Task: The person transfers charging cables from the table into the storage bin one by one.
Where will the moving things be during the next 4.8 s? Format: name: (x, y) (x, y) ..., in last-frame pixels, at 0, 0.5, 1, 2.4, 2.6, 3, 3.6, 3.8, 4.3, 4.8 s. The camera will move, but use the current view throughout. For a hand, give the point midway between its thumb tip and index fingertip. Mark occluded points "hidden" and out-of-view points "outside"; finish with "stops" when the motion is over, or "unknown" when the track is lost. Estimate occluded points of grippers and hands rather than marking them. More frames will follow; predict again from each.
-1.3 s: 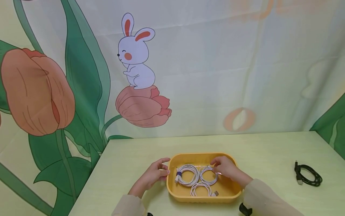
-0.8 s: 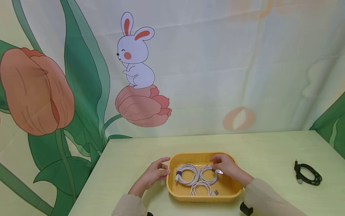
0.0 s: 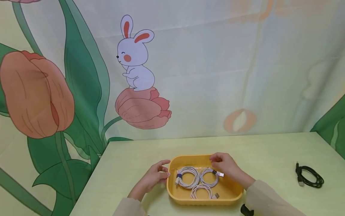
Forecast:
right hand: (203, 156) (204, 153) (207, 151) (215, 148) (217, 147) (220, 147) (226, 147) (227, 147) (233, 148) (238, 149)

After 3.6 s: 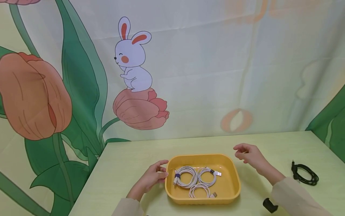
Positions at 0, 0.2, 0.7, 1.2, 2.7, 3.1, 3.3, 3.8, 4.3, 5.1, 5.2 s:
right hand: (224, 146) (225, 146) (231, 147) (235, 148) (252, 149) (256, 149) (258, 149) (263, 149) (268, 149) (275, 150) (276, 150)

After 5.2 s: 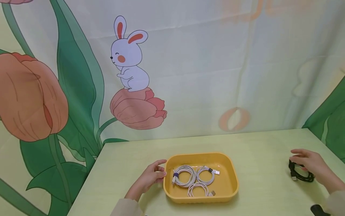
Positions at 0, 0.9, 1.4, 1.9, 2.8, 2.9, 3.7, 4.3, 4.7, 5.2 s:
right hand: (273, 148) (279, 150) (283, 151) (285, 151) (289, 155) (289, 156) (289, 159) stops

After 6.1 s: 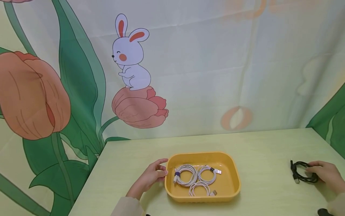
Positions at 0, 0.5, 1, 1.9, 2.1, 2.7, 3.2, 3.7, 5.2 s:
coiled black USB cable: (305, 172) (302, 172) (300, 172) (292, 166) (291, 166) (286, 162) (283, 160) (277, 157) (258, 156)
right hand: (289, 159) (288, 160) (286, 160) (277, 155) (276, 154) (272, 152) (268, 149) (264, 146) (246, 145)

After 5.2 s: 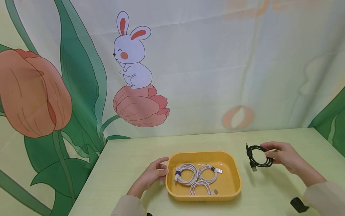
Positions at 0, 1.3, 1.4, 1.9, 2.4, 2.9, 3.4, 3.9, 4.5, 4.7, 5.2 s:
coiled black USB cable: (260, 156) (245, 160) (244, 161) (239, 163) (234, 165) (230, 166) (227, 167) (222, 170) (221, 172) stops
right hand: (247, 145) (234, 147) (234, 147) (229, 150) (224, 150) (221, 151) (217, 152) (213, 155) (211, 157) (210, 158) (209, 160)

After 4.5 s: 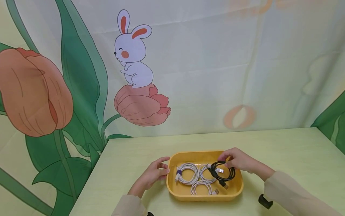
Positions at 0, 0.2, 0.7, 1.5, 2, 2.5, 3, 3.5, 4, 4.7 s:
coiled black USB cable: (222, 172) (221, 172) (221, 174) (222, 177) (223, 178) (223, 180) (225, 181) stops
right hand: (212, 157) (211, 157) (211, 159) (210, 162) (212, 163) (212, 164) (213, 165) (214, 164) (212, 172) (213, 174)

